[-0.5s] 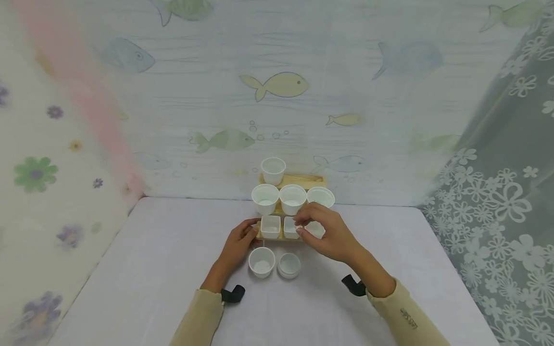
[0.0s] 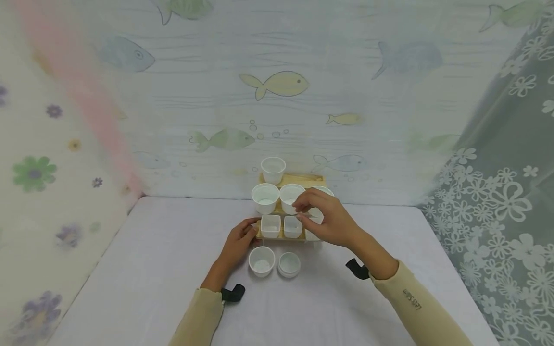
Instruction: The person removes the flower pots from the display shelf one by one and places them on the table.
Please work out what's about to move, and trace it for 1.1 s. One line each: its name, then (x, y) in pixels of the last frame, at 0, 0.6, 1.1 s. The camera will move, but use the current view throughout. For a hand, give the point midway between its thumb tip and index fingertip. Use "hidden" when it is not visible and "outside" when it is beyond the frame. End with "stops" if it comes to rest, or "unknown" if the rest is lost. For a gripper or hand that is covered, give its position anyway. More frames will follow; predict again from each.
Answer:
right hand: (293, 213) (289, 198) (285, 186)

